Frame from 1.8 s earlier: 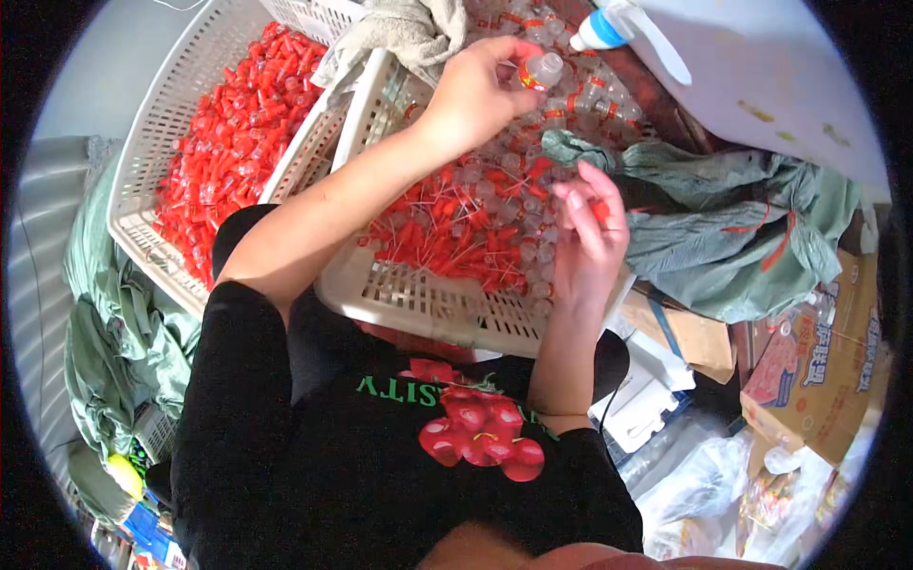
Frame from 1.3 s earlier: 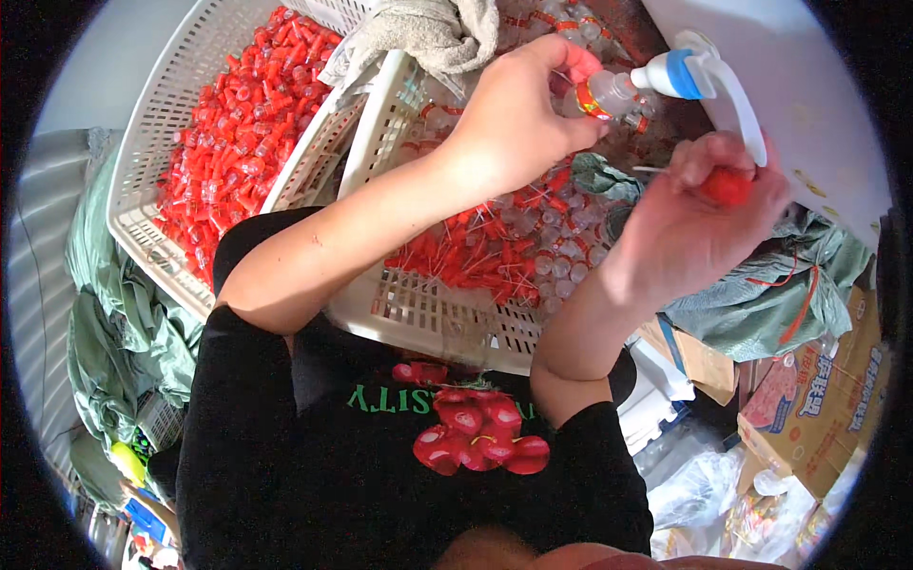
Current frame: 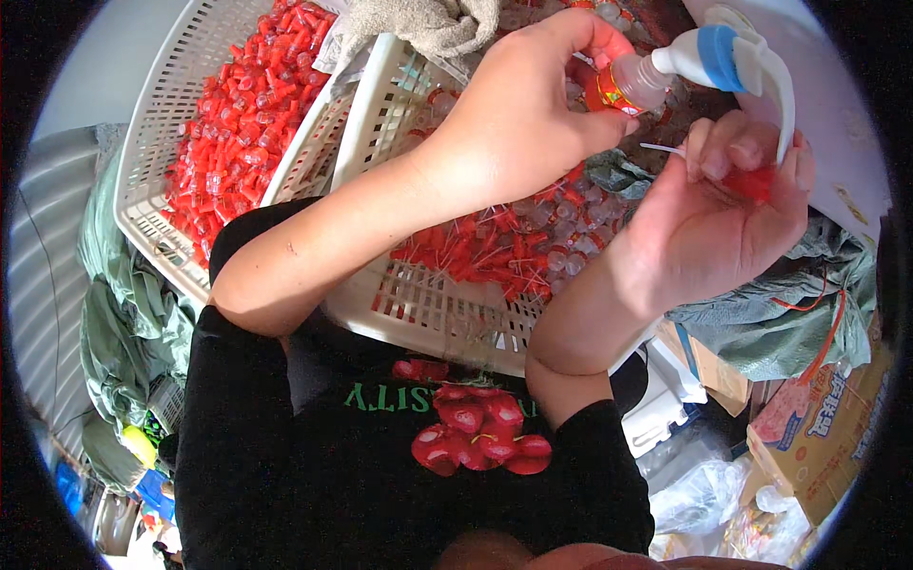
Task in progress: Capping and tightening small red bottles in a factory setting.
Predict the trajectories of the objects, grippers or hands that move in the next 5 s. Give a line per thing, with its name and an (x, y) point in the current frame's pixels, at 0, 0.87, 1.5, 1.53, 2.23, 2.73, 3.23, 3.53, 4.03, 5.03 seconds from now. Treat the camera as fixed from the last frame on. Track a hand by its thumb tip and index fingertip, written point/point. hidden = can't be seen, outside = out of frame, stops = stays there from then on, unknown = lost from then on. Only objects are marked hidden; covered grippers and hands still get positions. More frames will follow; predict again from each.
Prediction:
small clear bottle with red label: (625, 85) (554, 382) (523, 495) (522, 492) (524, 463) (521, 397) hidden hidden hidden hidden
red cap with white stem: (750, 182) (666, 465) (567, 513) (566, 507) (582, 462) (566, 392) hidden hidden hidden hidden
left hand: (608, 111)/(632, 71) (544, 416)/(578, 351) (535, 491)/(560, 449) (534, 488)/(556, 444) (549, 455)/(552, 433) (548, 395)/(556, 364) (183, 175)/(174, 160) (492, 178)/(499, 167) (500, 192)/(500, 181) (599, 111)/(601, 59)
right hand: (804, 168)/(773, 149) (718, 484)/(732, 464) (569, 511)/(555, 496) (570, 506)/(554, 493) (591, 484)/(594, 460) (561, 416)/(579, 386) (599, 283)/(603, 252) (539, 230)/(538, 220) (515, 242)/(523, 236) (741, 202)/(733, 178)

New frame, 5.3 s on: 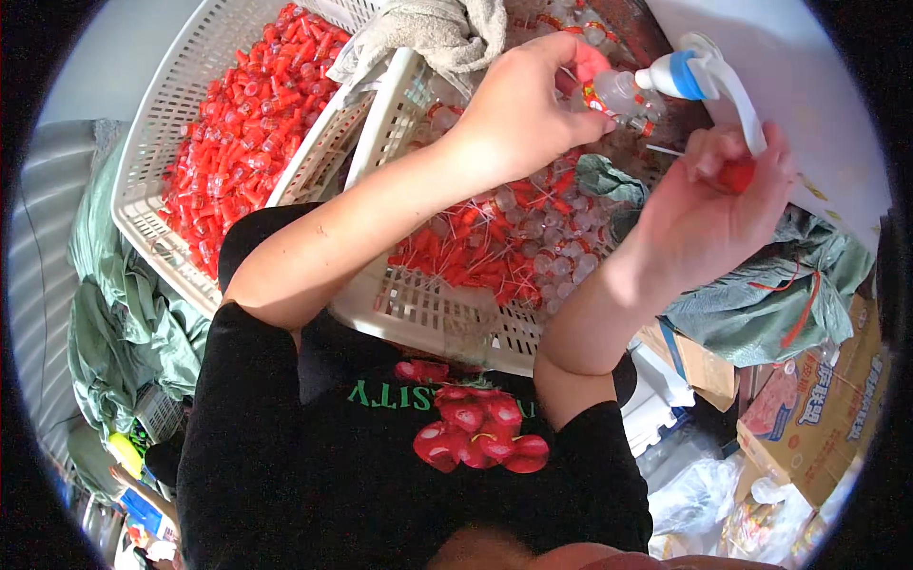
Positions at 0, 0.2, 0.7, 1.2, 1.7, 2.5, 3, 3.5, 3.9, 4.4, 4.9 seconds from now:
small clear bottle with red label: (606, 94) (607, 94) (612, 97) (615, 96) (613, 98) (556, 374) (519, 448) (532, 479) (524, 503) (527, 455) hidden
red cap with white stem: (735, 174) (737, 170) (726, 171) (723, 173) (722, 172) (665, 423) (578, 532) (572, 506) (568, 502) (575, 450) hidden
left hand: (598, 122)/(598, 81) (601, 122)/(598, 78) (615, 125)/(611, 78) (614, 127)/(612, 84) (617, 127)/(610, 86) (556, 413)/(585, 357) (527, 471)/(545, 432) (549, 454)/(574, 442) (553, 495)/(571, 474) (559, 457)/(565, 429) (185, 196)/(170, 182)
right hand: (779, 155)/(765, 132) (781, 145)/(767, 121) (772, 151)/(747, 140) (769, 148)/(741, 146) (770, 147)/(738, 147) (704, 427)/(717, 382) (600, 536)/(604, 526) (583, 511)/(563, 480) (577, 528)/(556, 512) (588, 465)/(614, 453) (596, 293)/(606, 265)

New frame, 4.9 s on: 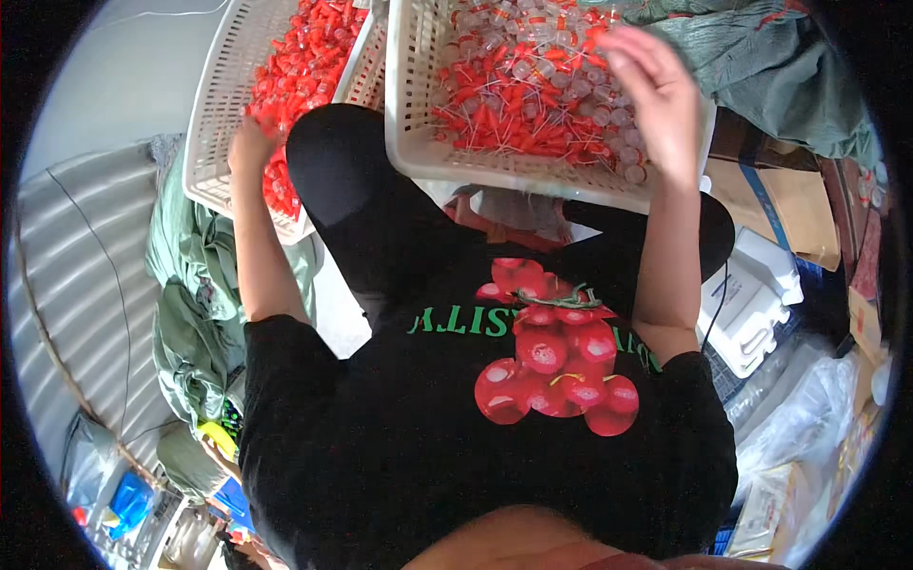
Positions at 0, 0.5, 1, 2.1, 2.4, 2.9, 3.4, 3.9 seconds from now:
red cap with white stem: hidden hidden hidden (613, 57) outside outside outside outside
left hand: (262, 122)/(247, 115) (510, 62)/(511, 59) (545, 85)/(547, 81) outside outside outside outside outside
right hand: (628, 47)/(626, 28) (545, 130)/(538, 123) (554, 147)/(546, 142) (585, 49)/(582, 36) outside unknown

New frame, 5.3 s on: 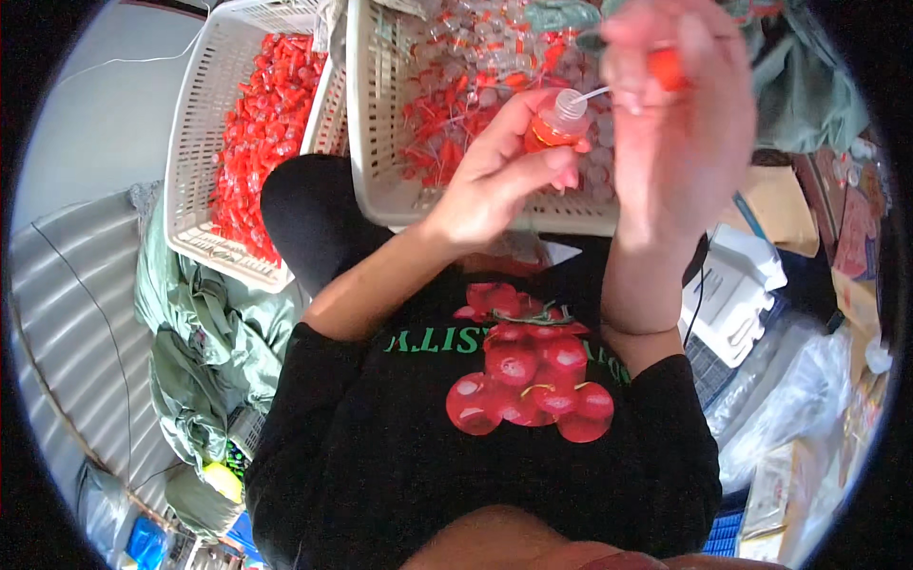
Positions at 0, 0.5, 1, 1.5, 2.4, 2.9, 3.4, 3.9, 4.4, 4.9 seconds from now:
small clear bottle with red label: (556, 124) (577, 260) (584, 237) (564, 163) (565, 190) (488, 143) hidden hidden hidden hidden
red cap with white stem: (666, 67) (643, 240) (625, 199) (608, 142) (607, 152) (517, 122) hidden hidden hidden hidden
left hand: (575, 162)/(577, 109) (601, 269)/(623, 214) (601, 275)/(615, 235) (567, 164)/(549, 128) (584, 245)/(593, 227) (468, 140)/(448, 118) (401, 62)/(408, 52) (446, 106)/(446, 106) (472, 89)/(472, 81) (482, 30)/(499, 34)
right hand: (711, 30)/outside (613, 212)/(576, 185) (617, 203)/(569, 170) (611, 123)/(605, 126) (610, 165)/(596, 108) (518, 144)/(519, 103) (552, 102)/(546, 88) (488, 147)/(478, 135) (502, 153)/(496, 146) (547, 106)/(529, 93)

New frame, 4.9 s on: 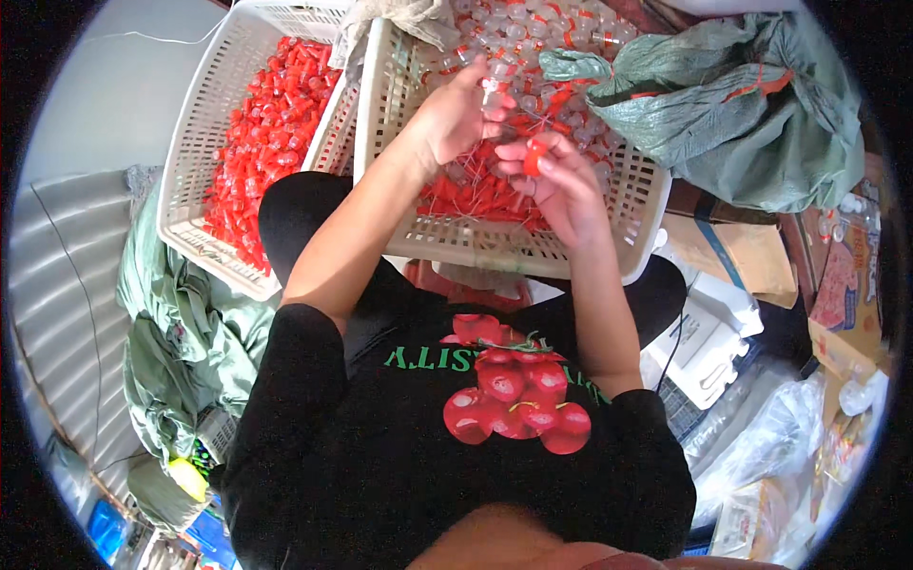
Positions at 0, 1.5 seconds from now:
small clear bottle with red label: (492, 91) outside
red cap with white stem: (535, 157) outside
left hand: (491, 70)/(506, 74) (532, 14)/outside
right hand: (544, 155)/(528, 140) outside

